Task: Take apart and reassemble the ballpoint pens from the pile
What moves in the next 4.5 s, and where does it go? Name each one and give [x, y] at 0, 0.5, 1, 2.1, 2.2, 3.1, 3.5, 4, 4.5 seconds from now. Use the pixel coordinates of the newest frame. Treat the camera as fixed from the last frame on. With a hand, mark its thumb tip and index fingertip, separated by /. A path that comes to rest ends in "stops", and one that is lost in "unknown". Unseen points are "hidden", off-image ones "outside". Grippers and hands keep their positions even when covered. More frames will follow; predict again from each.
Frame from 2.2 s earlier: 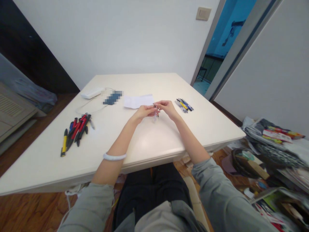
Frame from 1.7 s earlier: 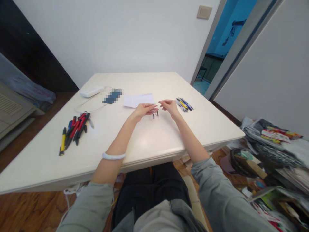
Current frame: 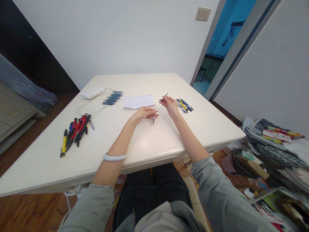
white pen barrel with dark clicker: [154, 116] [154, 115] [154, 115] [150, 112] [150, 111] [150, 112] [152, 115] stops
thin dark ink refill: [164, 97] [156, 103] [155, 105] [150, 102] [149, 102] [150, 102] [154, 105] stops
left hand: [159, 111]/[158, 113] [159, 110]/[158, 111] [159, 109]/[158, 110] [154, 106]/[153, 108] [154, 106]/[153, 108] [155, 107]/[154, 108] [157, 110]/[157, 112] [159, 113]/[158, 114] [158, 113]/[158, 113]
right hand: [162, 95]/[162, 98] [154, 101]/[156, 103] [152, 102]/[154, 106] [156, 115]/[156, 115] [157, 114]/[156, 114] [160, 113]/[157, 114] [159, 99]/[158, 98] [160, 96]/[158, 97] [155, 101]/[155, 102]

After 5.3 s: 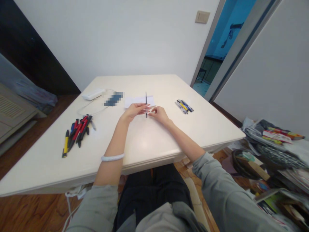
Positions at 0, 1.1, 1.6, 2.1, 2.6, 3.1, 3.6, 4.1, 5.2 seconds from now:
white pen barrel with dark clicker: [146, 110] [155, 118] [154, 116] [151, 114] [150, 113] [150, 113] [152, 113] [152, 113] [155, 116]
thin dark ink refill: [146, 99] [158, 107] [156, 107] hidden hidden hidden hidden hidden hidden
gray pen tip section: hidden [164, 96] [158, 99] [156, 102] [157, 101] [157, 104] stops
left hand: [150, 106]/[150, 106] [160, 114]/[159, 115] [159, 111]/[158, 112] [158, 110]/[156, 111] [158, 108]/[155, 110] [157, 107]/[156, 108] [160, 109]/[157, 110] [160, 108]/[157, 109] [161, 111]/[159, 112]
right hand: [149, 114]/[151, 112] [163, 94]/[163, 96] [155, 99]/[155, 100] [153, 102]/[156, 106] [152, 103]/[156, 106] [155, 100]/[155, 101] [158, 96]/[159, 101] [158, 96]/[156, 99] [156, 99]/[157, 103]

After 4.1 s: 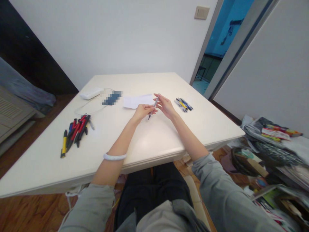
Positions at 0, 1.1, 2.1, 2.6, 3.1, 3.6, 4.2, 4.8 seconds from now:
white pen barrel with dark clicker: [152, 112] [154, 115] [154, 115] [154, 115] [154, 115] [154, 116] [148, 107] [149, 110]
gray pen tip section: [156, 102] [156, 104] [156, 105] [156, 105] [155, 104] [156, 105] [145, 97] [147, 98]
left hand: [159, 107]/[157, 108] [160, 109]/[158, 110] [160, 110]/[158, 112] [160, 110]/[157, 112] [160, 110]/[158, 110] [161, 112]/[157, 112] [150, 102]/[150, 104] [152, 103]/[151, 106]
right hand: [157, 94]/[155, 98] [155, 97]/[156, 102] [154, 99]/[157, 104] [154, 99]/[153, 101] [154, 97]/[152, 100] [154, 98]/[153, 102] [149, 118]/[145, 100] [149, 120]/[145, 100]

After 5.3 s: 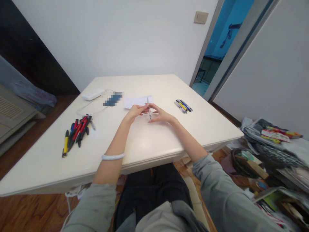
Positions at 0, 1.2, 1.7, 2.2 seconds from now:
white pen barrel with dark clicker: [150, 111] [159, 107] [164, 103] [165, 104]
gray pen tip section: [148, 101] [152, 103] [154, 107] [156, 111]
white sheet of paper: [138, 102] [141, 105] [147, 107] [151, 109]
left hand: [150, 105]/[149, 109] [138, 113]/[140, 108] [144, 116]/[148, 112] [148, 117]/[150, 113]
right hand: [149, 123]/[144, 103] [150, 108]/[153, 105] [156, 98]/[155, 104] [154, 107]/[158, 110]

